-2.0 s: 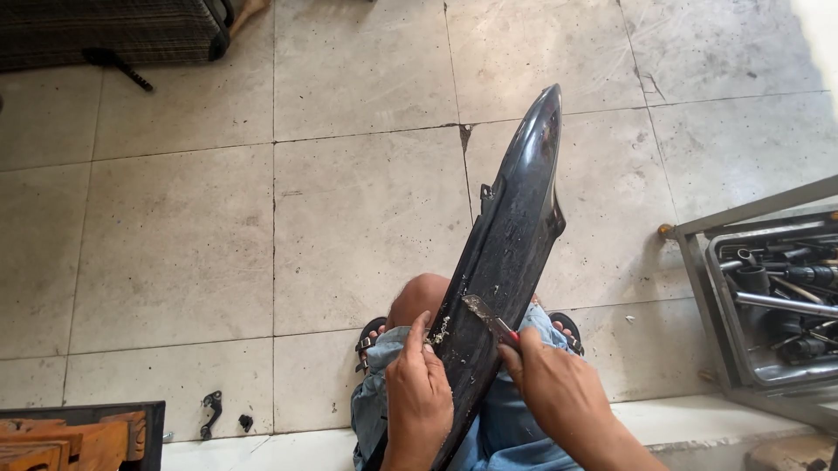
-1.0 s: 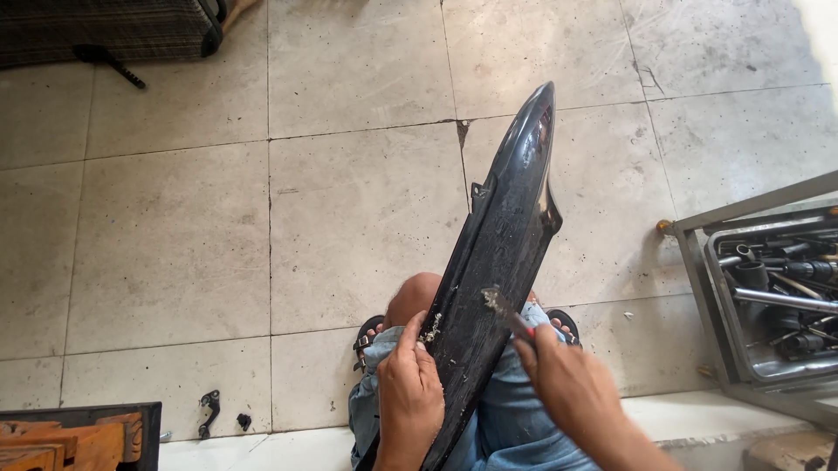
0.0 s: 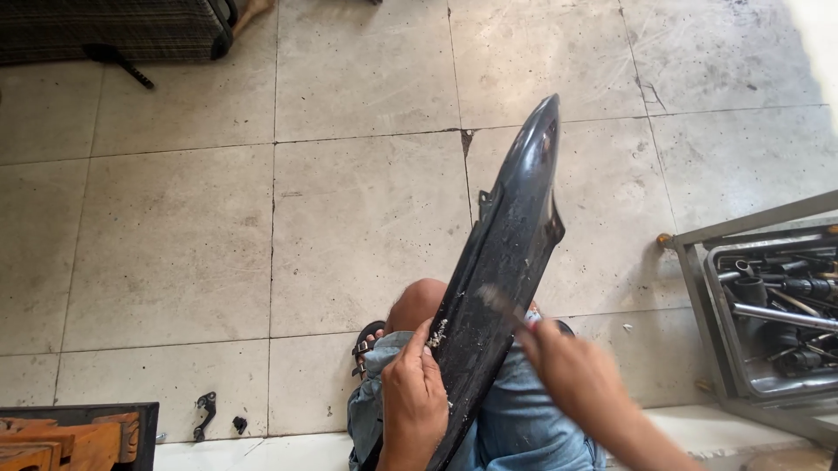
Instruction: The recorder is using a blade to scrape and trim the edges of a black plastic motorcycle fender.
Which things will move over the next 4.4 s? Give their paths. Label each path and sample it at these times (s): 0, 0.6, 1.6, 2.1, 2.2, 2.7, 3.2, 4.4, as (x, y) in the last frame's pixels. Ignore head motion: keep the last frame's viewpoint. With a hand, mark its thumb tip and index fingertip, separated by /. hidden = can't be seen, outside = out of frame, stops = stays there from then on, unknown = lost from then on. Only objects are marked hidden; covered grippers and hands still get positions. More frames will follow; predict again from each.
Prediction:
black plastic motorcycle fender: (492, 290) (495, 291) (508, 338) (529, 342) (525, 337) (536, 341) (541, 360) (540, 306)
red utility knife: (519, 317) (524, 295) (619, 256) (651, 271) (654, 271) (662, 278) (673, 285) (642, 294)
left hand: (423, 352)/(426, 325) (425, 356)/(422, 324) (400, 392)/(403, 374) (437, 436)/(447, 422) (468, 430)/(484, 414) (537, 232)/(536, 202) (459, 442)/(473, 418) (568, 383)/(595, 346)
right hand: (522, 337)/(543, 348) (525, 310)/(541, 327) (604, 269)/(608, 275) (611, 289)/(624, 294) (608, 291)/(623, 294) (621, 293)/(628, 301) (624, 298)/(636, 307) (603, 302)/(608, 315)

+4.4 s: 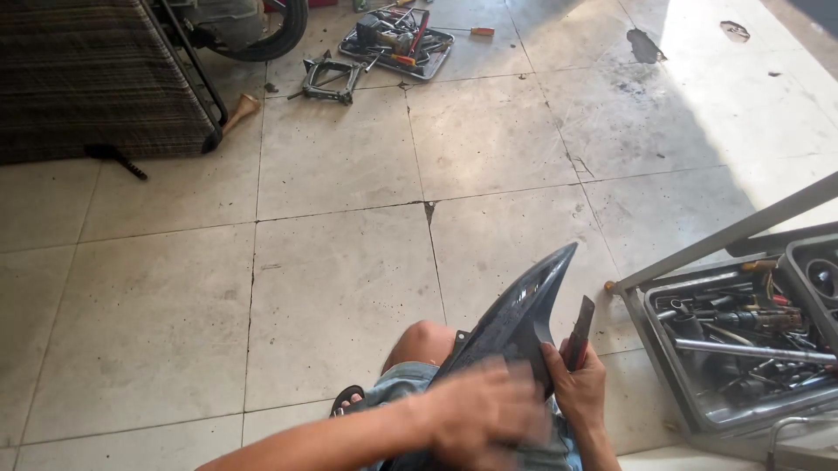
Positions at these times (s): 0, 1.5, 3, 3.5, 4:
black plastic motorcycle fender: (492, 360) (474, 389) (484, 408) (481, 391) (456, 406)
red utility knife: (577, 340) (532, 354) (536, 348) (532, 357) (562, 355)
left hand: (512, 426)/(533, 388) (461, 269)/(455, 252) (532, 353)/(539, 341) (491, 340)/(479, 328) (460, 339)/(445, 322)
right hand: (546, 351)/(553, 363) (513, 379)/(526, 388) (540, 369)/(537, 334) (538, 382)/(537, 346) (540, 372)/(549, 368)

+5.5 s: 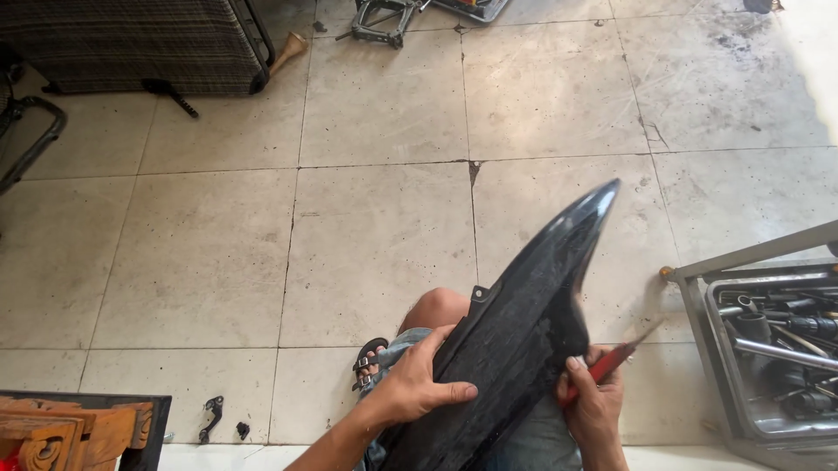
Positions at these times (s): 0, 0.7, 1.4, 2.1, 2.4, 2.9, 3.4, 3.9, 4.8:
black plastic motorcycle fender: (492, 370) (482, 345) (459, 344) stops
red utility knife: (610, 361) (575, 397) (499, 357) (486, 379) (494, 363) (499, 341) (506, 332) (497, 353) (524, 299)
left hand: (476, 394)/(464, 331) (447, 336)/(459, 312) (448, 406)/(408, 362) (457, 405)/(411, 371) (455, 407)/(410, 370) (450, 406)/(408, 368) (449, 408)/(406, 369) (451, 413)/(408, 376) (450, 412)/(408, 376)
right hand: (574, 362)/(590, 359) (572, 435)/(570, 387) (520, 393)/(504, 367) (521, 374)/(508, 356) (521, 365)/(509, 345) (523, 344)/(511, 329) (532, 333)/(522, 320) (525, 351)/(512, 338) (533, 321)/(523, 307)

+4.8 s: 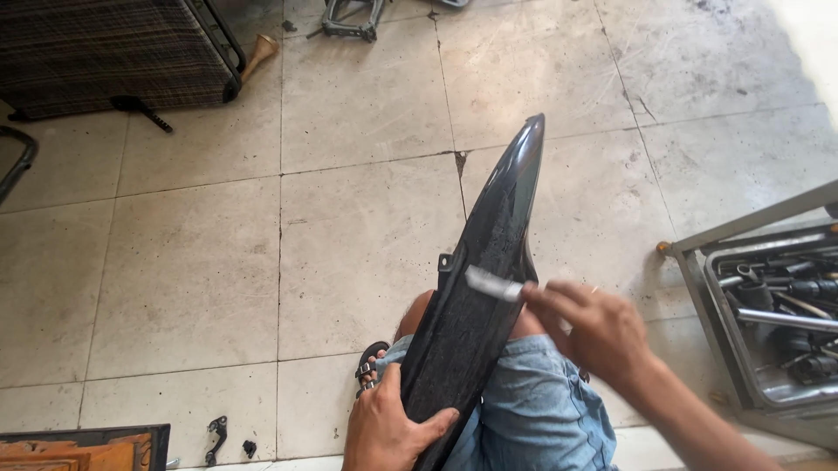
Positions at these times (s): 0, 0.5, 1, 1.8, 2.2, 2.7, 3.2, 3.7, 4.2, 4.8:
black plastic motorcycle fender: (460, 340) (453, 337) (447, 335) (468, 340) (472, 340) (470, 339) (467, 335) (468, 333) (466, 334) (470, 324)
red utility knife: (517, 292) (495, 290) (519, 328) (539, 312) (511, 335) (514, 327) (499, 339) (512, 325) (536, 299) (528, 302)
right hand: (528, 313)/(517, 300) (511, 304)/(499, 293) (534, 348)/(534, 331) (542, 329)/(541, 318) (535, 327)/(529, 318) (538, 320)/(536, 311) (527, 328)/(522, 319) (522, 337)/(517, 323) (561, 303)/(558, 292) (539, 314)/(542, 303)

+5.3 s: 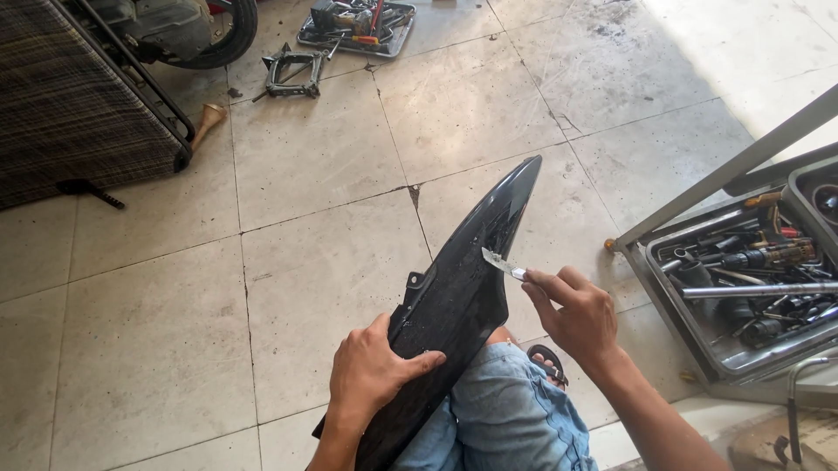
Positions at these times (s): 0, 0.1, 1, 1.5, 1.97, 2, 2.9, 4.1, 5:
black plastic motorcycle fender: (432, 340) (430, 345) (432, 352) (415, 355) (421, 355) (421, 355) (418, 362) (423, 364) (426, 370)
red utility knife: (520, 273) (494, 309) (516, 296) (524, 289) (487, 326) (492, 322) (500, 322) (496, 325) (465, 357)
left hand: (443, 362)/(400, 353) (444, 364)/(399, 358) (439, 377)/(401, 349) (422, 382)/(379, 326) (431, 374)/(389, 315) (432, 374)/(389, 316) (435, 380)/(389, 325) (442, 381)/(392, 331) unknown
right hand: (523, 293)/(521, 288) (511, 308)/(511, 301) (527, 303)/(525, 296) (534, 298)/(533, 291) (508, 323)/(505, 315) (513, 318)/(509, 310) (509, 333)/(510, 326) (507, 329)/(509, 345) (476, 364)/(480, 363)

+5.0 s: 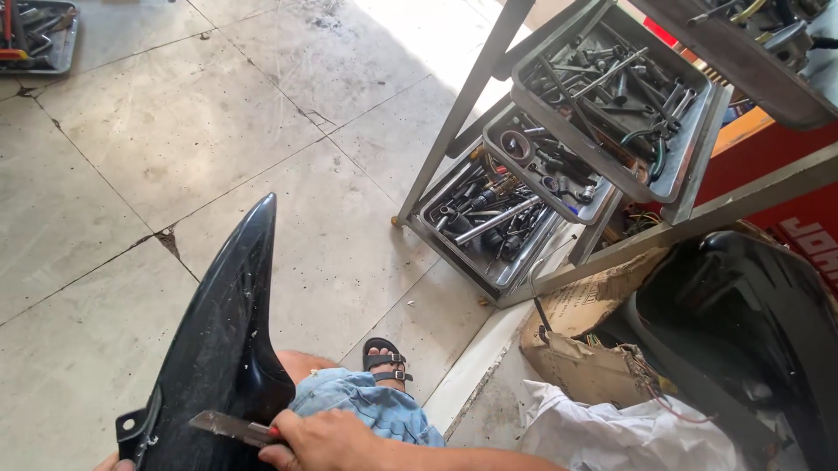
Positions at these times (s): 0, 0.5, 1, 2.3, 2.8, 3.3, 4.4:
red utility knife: (259, 434) (298, 369) (289, 379) (284, 447) (287, 440) (291, 416) (285, 441)
right hand: (272, 435)/(283, 427) (306, 393)/(314, 381) (299, 408)/(312, 405) (296, 453)/(308, 445) (292, 450)/(308, 452) (297, 435)/(314, 435) (292, 453)/(309, 455)

